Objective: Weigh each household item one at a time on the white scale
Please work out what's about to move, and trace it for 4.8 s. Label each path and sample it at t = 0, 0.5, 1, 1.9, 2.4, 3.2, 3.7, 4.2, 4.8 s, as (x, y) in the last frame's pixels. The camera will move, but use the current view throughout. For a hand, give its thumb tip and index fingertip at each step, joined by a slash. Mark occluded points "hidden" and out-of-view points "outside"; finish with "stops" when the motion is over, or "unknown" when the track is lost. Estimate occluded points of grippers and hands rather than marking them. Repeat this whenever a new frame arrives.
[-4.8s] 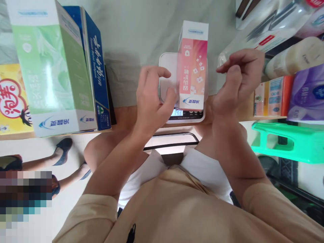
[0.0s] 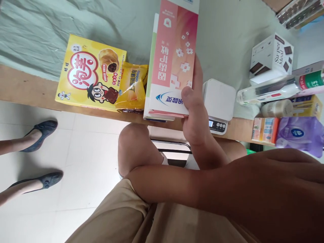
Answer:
pink toothpaste box: (175, 54) (163, 57) stops
purple tissue pack: (300, 134) (300, 134) (300, 134) (319, 130) (316, 117) (237, 91) stops

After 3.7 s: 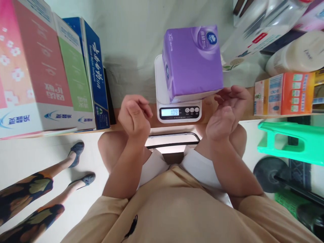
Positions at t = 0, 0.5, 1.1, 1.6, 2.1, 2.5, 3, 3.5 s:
purple tissue pack: (193, 63) (193, 63) (193, 63) (193, 63) (172, 75) (128, 78) (122, 89) (122, 89)
left hand: (128, 99)/(147, 103) (142, 100)/(149, 112) (147, 102)/(157, 103) (163, 109)/(166, 82) (156, 129)/(144, 91) (125, 129)/(102, 96) (148, 158)/(153, 160) (154, 152)/(156, 155)
right hand: (224, 109)/(227, 89) (221, 107)/(226, 89) (214, 109)/(219, 91) (211, 108)/(225, 80) (188, 114)/(191, 94) (148, 85)/(152, 87) (141, 105)/(142, 100) (172, 114)/(172, 102)

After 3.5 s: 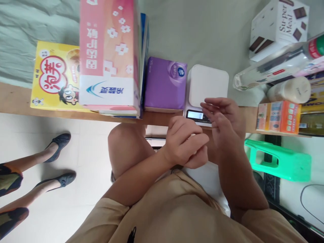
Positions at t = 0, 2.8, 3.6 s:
orange soap pack: (278, 117) (235, 78) (240, 78)
left hand: (200, 142)/(205, 145) (232, 122)/(223, 73) (225, 133)/(220, 88)
right hand: (212, 113)/(209, 103) (243, 105)/(235, 86) (255, 102)/(242, 86)

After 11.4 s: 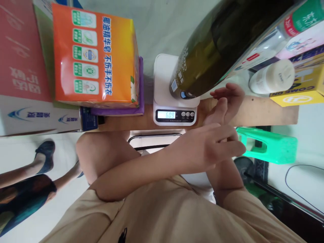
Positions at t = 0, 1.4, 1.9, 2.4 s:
dark green pump bottle: (218, 46) outside outside outside
left hand: (221, 142)/(231, 156) (236, 172)/(225, 170) unknown
right hand: (222, 99)/(225, 86) (123, 32)/outside outside/(129, 16) outside

